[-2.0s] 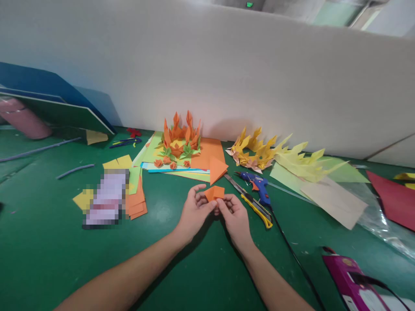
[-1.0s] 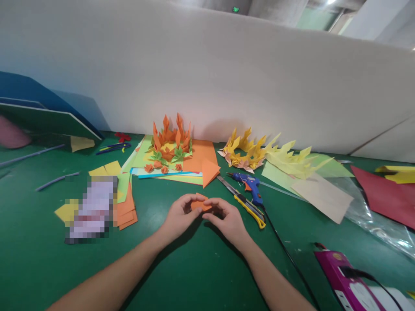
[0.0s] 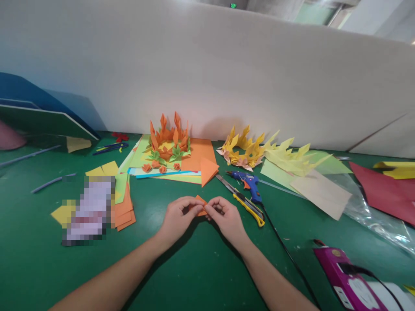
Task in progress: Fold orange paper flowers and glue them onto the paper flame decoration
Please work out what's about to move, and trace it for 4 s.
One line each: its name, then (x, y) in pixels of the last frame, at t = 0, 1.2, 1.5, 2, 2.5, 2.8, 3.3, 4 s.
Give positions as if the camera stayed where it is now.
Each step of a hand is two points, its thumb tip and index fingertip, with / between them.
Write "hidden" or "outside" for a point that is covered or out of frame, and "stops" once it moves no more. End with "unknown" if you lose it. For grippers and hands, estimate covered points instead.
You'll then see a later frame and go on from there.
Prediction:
left hand: (200, 206)/(204, 208) (204, 207)/(199, 204) (205, 209)/(198, 204) (204, 201)/(196, 194) (204, 205)/(202, 203) (204, 209)/(203, 203) (205, 212)/(207, 209) (204, 201)/(196, 209)
right hand: (203, 206)/(208, 210) (202, 211)/(206, 210) (204, 212)/(206, 212) (211, 201)/(213, 204) (208, 208)/(212, 206) stops

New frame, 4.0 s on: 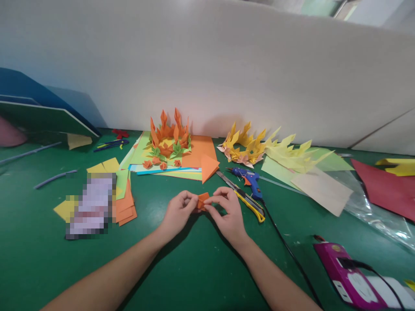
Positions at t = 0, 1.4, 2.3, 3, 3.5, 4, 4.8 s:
left hand: (204, 196)/(197, 204) (205, 206)/(212, 205) (205, 204)/(212, 204) (204, 196)/(202, 197) (206, 198)/(199, 201) (206, 199)/(197, 203) (204, 199)/(199, 195)
right hand: (207, 203)/(205, 204) (206, 204)/(204, 207) (206, 203)/(204, 205) (204, 205)/(203, 208) (203, 205)/(202, 209) (201, 208)/(202, 212) (202, 208)/(198, 211)

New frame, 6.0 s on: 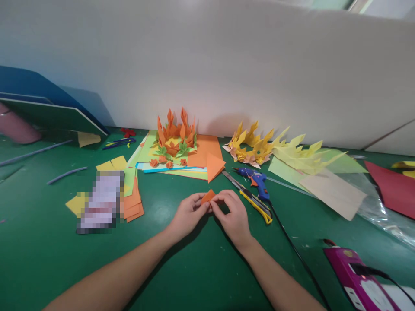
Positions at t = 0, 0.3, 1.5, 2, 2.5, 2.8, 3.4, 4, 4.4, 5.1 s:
left hand: (216, 204)/(212, 197) (216, 203)/(212, 199) (207, 203)/(206, 203) (208, 201)/(202, 201) (215, 201)/(207, 198) (210, 199)/(204, 198) (209, 195)/(208, 195) (206, 198)/(201, 197) (207, 199)/(204, 197) (212, 208)/(204, 203)
right hand: (213, 201)/(212, 206) (213, 201)/(216, 199) (211, 204)/(212, 206) (205, 212)/(212, 206) (208, 209)/(209, 204) (207, 208)/(211, 203) (206, 207)/(209, 203) (206, 208)/(205, 205) (211, 203)/(210, 209) (215, 206)/(214, 210)

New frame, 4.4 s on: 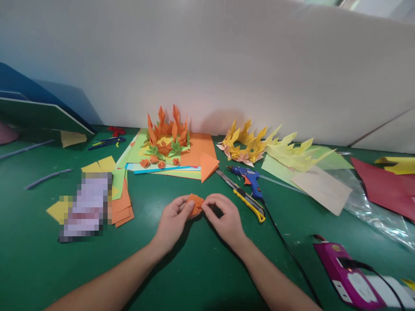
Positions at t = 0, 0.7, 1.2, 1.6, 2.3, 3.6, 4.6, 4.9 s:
small folded orange paper: (196, 206) (196, 207) (196, 208) (191, 204) (191, 209) (198, 212) stops
left hand: (199, 201)/(197, 199) (205, 210)/(197, 205) (203, 206)/(196, 207) (197, 201)/(190, 200) (198, 206)/(190, 206) (193, 210)/(196, 204) (198, 213)/(200, 204) (196, 210)/(196, 203)
right hand: (204, 205)/(202, 211) (208, 207)/(207, 212) (206, 207)/(207, 209) (200, 202)/(200, 202) (198, 211)/(199, 206) (199, 214)/(197, 210) (206, 207)/(200, 209) (199, 210)/(199, 214)

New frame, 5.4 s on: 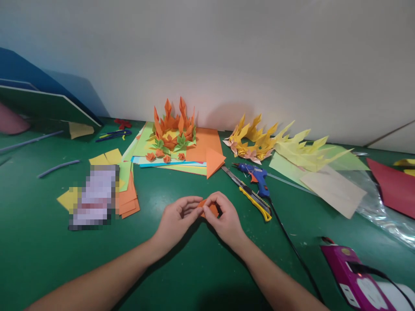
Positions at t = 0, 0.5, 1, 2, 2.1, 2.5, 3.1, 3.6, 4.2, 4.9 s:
small folded orange paper: (208, 209) (209, 210) (207, 208) (198, 205) (198, 205) (198, 204) (197, 205) (197, 206) (200, 206) (201, 205)
left hand: (205, 209)/(202, 202) (205, 208)/(201, 202) (205, 207)/(200, 203) (204, 202)/(196, 204) (203, 201)/(196, 204) (202, 199)/(196, 202) (201, 200)/(196, 198) (202, 200)/(198, 199) (208, 210)/(203, 204) (202, 207)/(201, 206)
right hand: (206, 205)/(207, 210) (206, 207)/(207, 209) (204, 207)/(212, 195) (203, 206)/(201, 209) (202, 207)/(200, 209) (208, 201)/(201, 203) (204, 207)/(197, 208) (202, 211)/(199, 213) (206, 206)/(207, 214) (206, 206)/(205, 208)

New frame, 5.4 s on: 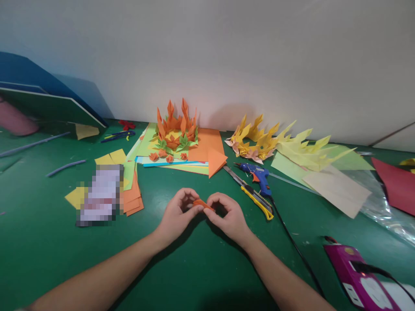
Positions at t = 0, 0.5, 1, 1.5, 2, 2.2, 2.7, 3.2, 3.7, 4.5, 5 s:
small folded orange paper: (203, 205) (203, 205) (202, 205) (200, 202) (203, 205) (205, 205) (203, 203) (202, 204) (199, 204) (204, 212) (209, 217)
left hand: (205, 206)/(197, 200) (204, 206)/(195, 199) (203, 205)/(195, 199) (201, 203)/(197, 203) (207, 209)/(201, 206) (207, 207)/(202, 206) (205, 200)/(201, 202) (200, 199)/(198, 202) (206, 206)/(201, 202) (207, 211)/(202, 209) (204, 213)/(206, 217)
right hand: (206, 208)/(209, 212) (204, 212)/(208, 214) (201, 218)/(208, 215) (202, 214)/(205, 211) (198, 215)/(206, 214) (199, 212)/(209, 212) (207, 207)/(208, 203) (207, 204)/(208, 206) (206, 205)/(211, 207) stops

